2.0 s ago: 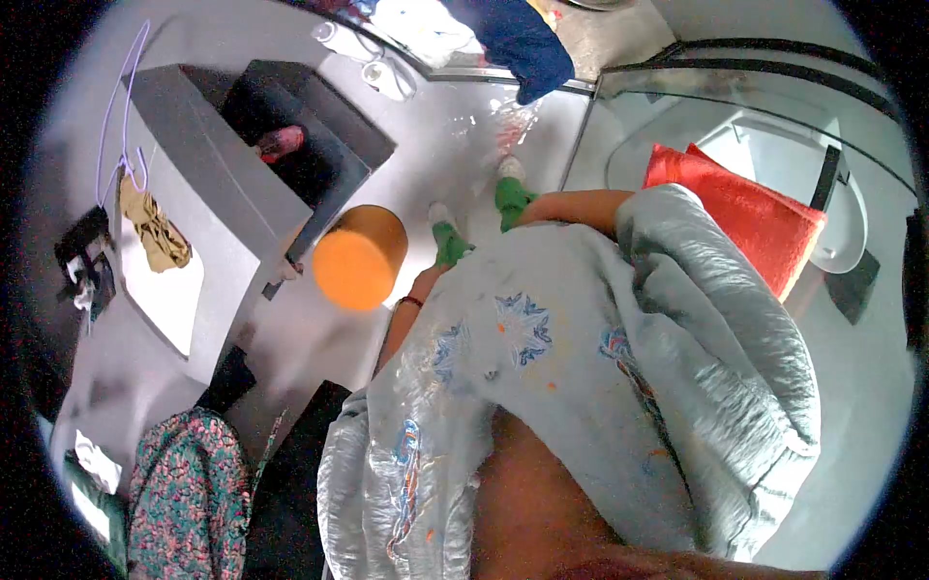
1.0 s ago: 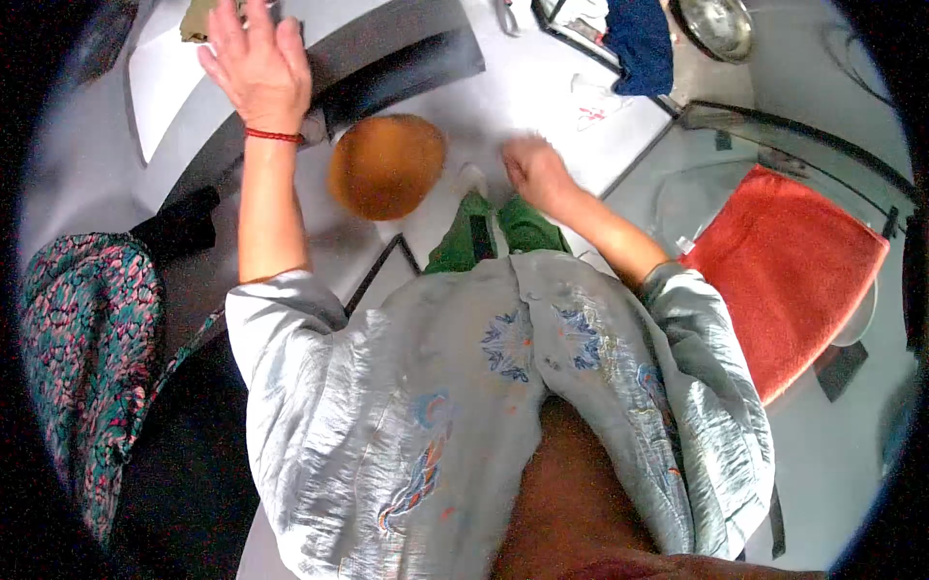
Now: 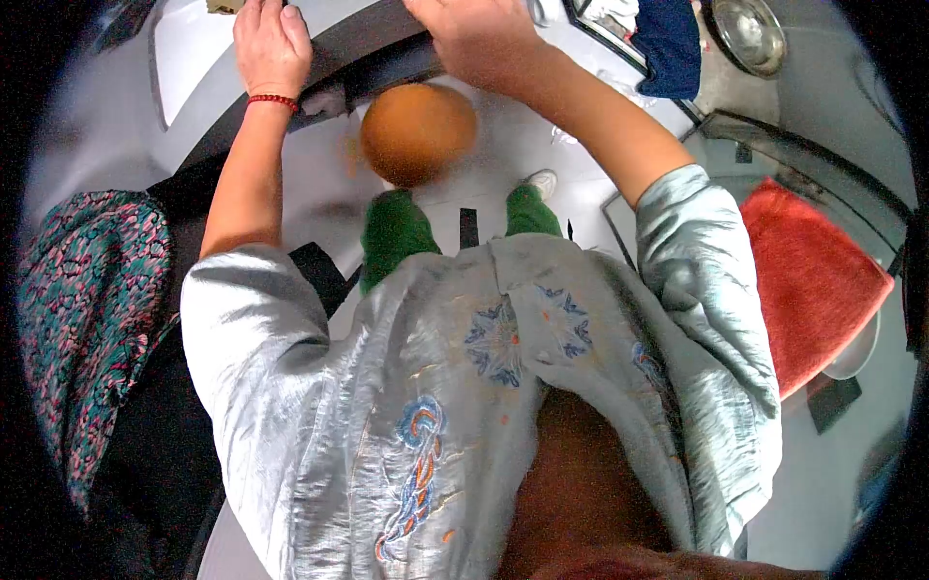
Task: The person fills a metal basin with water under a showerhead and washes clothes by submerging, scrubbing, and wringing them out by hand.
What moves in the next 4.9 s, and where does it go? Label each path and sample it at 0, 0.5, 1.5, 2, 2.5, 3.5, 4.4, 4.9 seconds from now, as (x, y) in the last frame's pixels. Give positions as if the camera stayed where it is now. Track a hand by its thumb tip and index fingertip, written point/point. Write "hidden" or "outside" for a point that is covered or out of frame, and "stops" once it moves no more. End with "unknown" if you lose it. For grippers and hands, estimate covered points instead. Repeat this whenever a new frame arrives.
left hand: (295, 5)/outside (302, 6)/outside (301, 6)/outside (303, 0)/outside (609, 14)/(630, 5) (611, 78)/(599, 74) (645, 54)/(631, 51) (697, 63)/(684, 64)
right hand: (436, 14)/outside (431, 31)/outside (429, 23)/outside (441, 15)/outside (629, 11)/outside (668, 194)/(667, 196) (685, 167)/(677, 169) (691, 194)/(683, 197)

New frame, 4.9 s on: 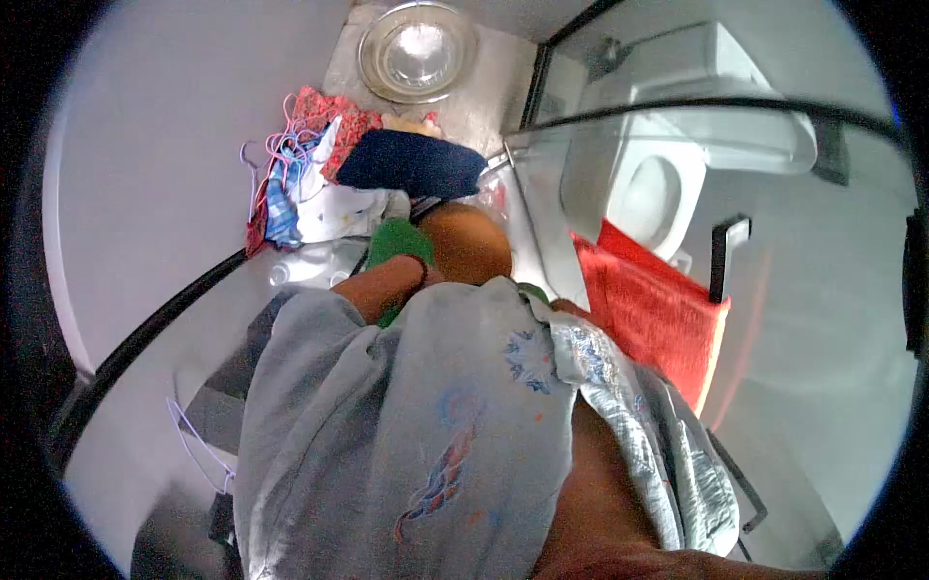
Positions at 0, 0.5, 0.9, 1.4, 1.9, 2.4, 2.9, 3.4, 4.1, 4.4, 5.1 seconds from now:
dark blue denim shorts: (412, 162) (412, 162) (412, 162) (412, 162) (410, 164) (420, 175) (409, 160) (346, 122) (360, 128) (384, 148) (416, 166)
purple plastic hanger: hidden hidden hidden hidden hidden hidden hidden hidden (396, 154) (393, 130) (406, 141)
left hand: (443, 282)/(442, 284) (445, 280)/(448, 285) (402, 276)/(409, 280) (373, 272)/(382, 267) (371, 164)/(370, 144) (372, 145)/(380, 133) (369, 132)/(375, 121) (306, 123)/(301, 114) (292, 135)/(298, 129) (337, 136)/(334, 124) (373, 157)/(372, 149)
right hand: (552, 315)/(552, 317) (565, 276)/(565, 279) (540, 259)/(542, 263) (523, 236)/(527, 240) (438, 145)/(438, 142) (428, 149)/(422, 132) (421, 135)/(419, 132) (399, 142)/(395, 114) (394, 130)/(388, 121) (402, 121)/(395, 126) (402, 133)/(402, 117)

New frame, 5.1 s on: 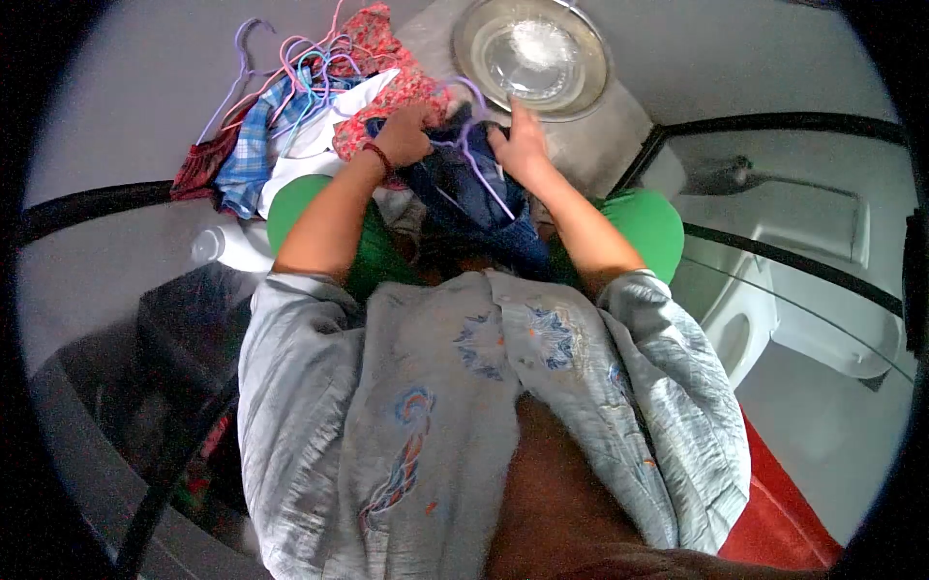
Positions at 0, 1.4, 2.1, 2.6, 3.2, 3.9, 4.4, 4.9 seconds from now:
dark blue denim shorts: (467, 188) (442, 148) (449, 141) (423, 135) (387, 0) (543, 44) (545, 67) (574, 69)
purple plastic hanger: (470, 148) (473, 138) (533, 67) (592, 128) (463, 146) (475, 131) stops
left hand: (427, 138)/(432, 125) (406, 108)/(412, 99) (336, 93)/(349, 80) (357, 80)/(362, 76) outside (505, 26)/(502, 11) (513, 85)/(524, 73) (573, 78)/(568, 70)
right hand: (497, 123)/(511, 101) (467, 142)/(460, 142) (571, 116)/(551, 94) (617, 118)/(617, 106) (511, 89)/(502, 92) (579, 72)/(593, 54) (543, 97)/(534, 82) (580, 79)/(557, 74)

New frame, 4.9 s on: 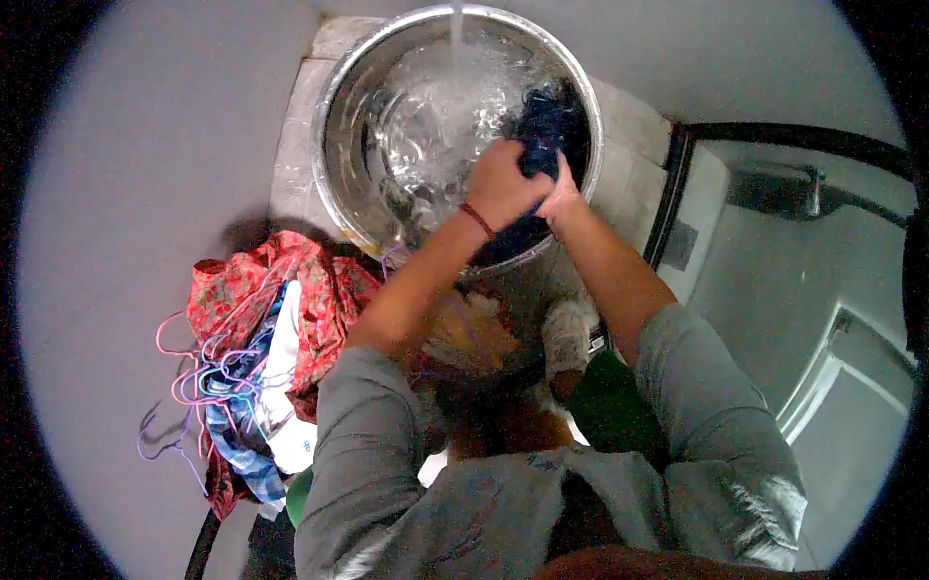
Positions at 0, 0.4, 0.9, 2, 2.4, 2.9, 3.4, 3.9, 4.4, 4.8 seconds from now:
dark blue denim shorts: (537, 159) (485, 172) (494, 173) (474, 185) (495, 113) (455, 129) (460, 143) outside (526, 414) (551, 345)
left hand: (541, 179)/(527, 158) (453, 115)/(427, 115) (463, 153)/(435, 119) (411, 153)/(427, 134) (245, 65)/outside (414, 192)/(418, 173) (398, 167)/(390, 148) unknown
right hand: (551, 136)/(513, 140) (499, 133)/(488, 145) (486, 138)/(507, 114) (522, 130)/(523, 117) (720, 73)/(728, 1) (514, 188)/(505, 174) (542, 164)/(540, 136) unknown

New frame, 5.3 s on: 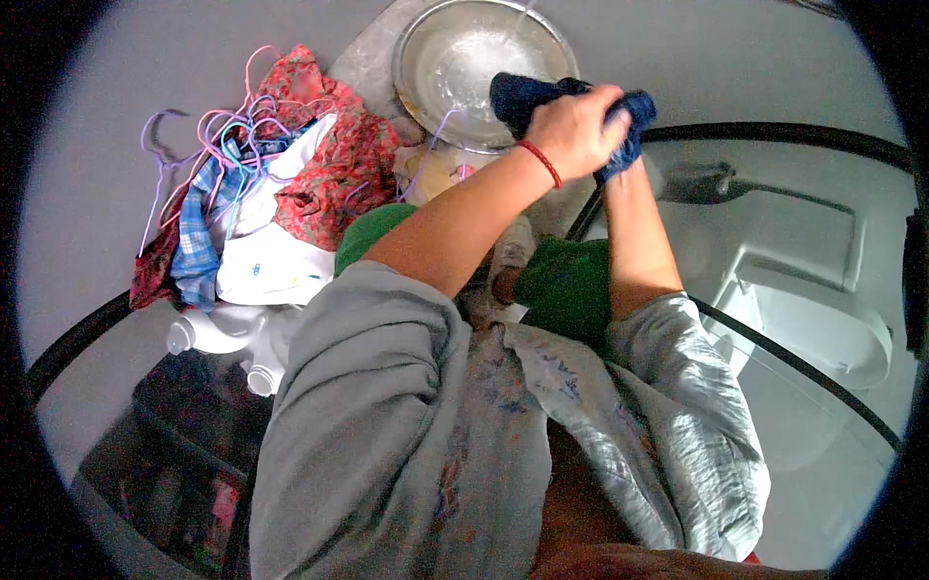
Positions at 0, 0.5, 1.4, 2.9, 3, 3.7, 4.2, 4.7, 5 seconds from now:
dark blue denim shorts: (573, 113) (604, 115) (598, 119) (584, 124) (586, 126) (551, 39) (481, 71) (527, 34) (598, 15)
left hand: (627, 116)/(614, 101) (623, 127)/(615, 90) (653, 152)/(626, 95) (602, 152)/(585, 91) (593, 143)/(587, 87) outside (447, 103)/(454, 91) (509, 12)/(499, 8) outside
right hand: (621, 94)/(592, 93) (628, 97)/(611, 93) (641, 99)/(620, 87) (603, 112)/(599, 114) (611, 113)/(608, 110) (604, 35)/(602, 31) (501, 125)/(497, 96) (569, 27)/(564, 27) outside

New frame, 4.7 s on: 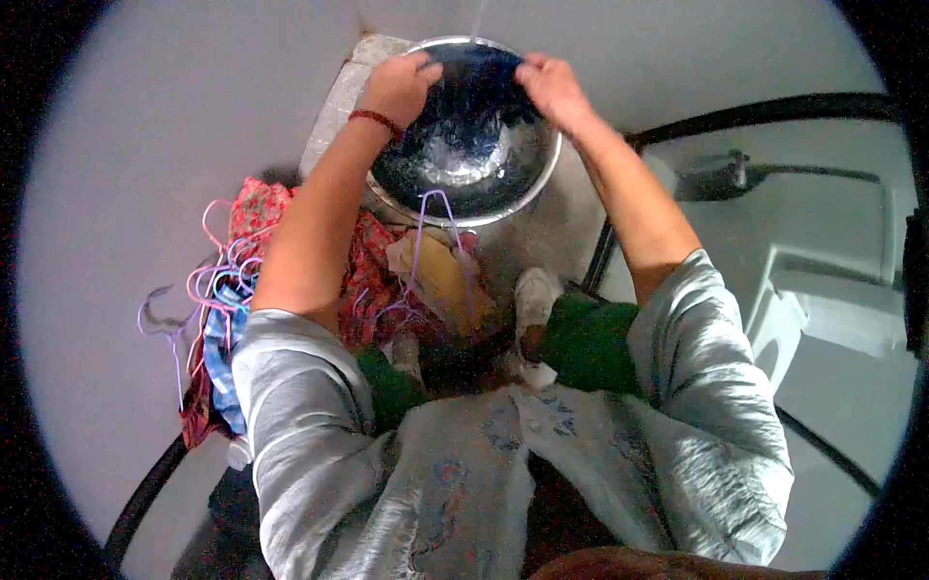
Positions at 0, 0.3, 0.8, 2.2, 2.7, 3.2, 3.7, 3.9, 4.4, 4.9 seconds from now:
dark blue denim shorts: (472, 96) (519, 108) (478, 209) (472, 156) (466, 171) (496, 161) (477, 184) (462, 194) (468, 164) (452, 191)
left hand: (440, 78)/(429, 73) (509, 22)/(534, 63) (485, 184)/(477, 175) (326, 146)/(422, 94) (425, 132)/(425, 134) (433, 108)/(416, 75) (403, 113)/(441, 104) (425, 123)/(439, 122) (446, 155)/(459, 98) (457, 158)/(440, 143)
right hand: (517, 70)/(513, 68) (580, 34)/(536, 44) (561, 162)/(520, 176) (594, 165)/(547, 139) (462, 265)/(512, 176) (539, 160)/(507, 171) (543, 177)/(464, 213) (469, 241)/(452, 235) (465, 225)/(506, 156) (470, 230)/(474, 159)

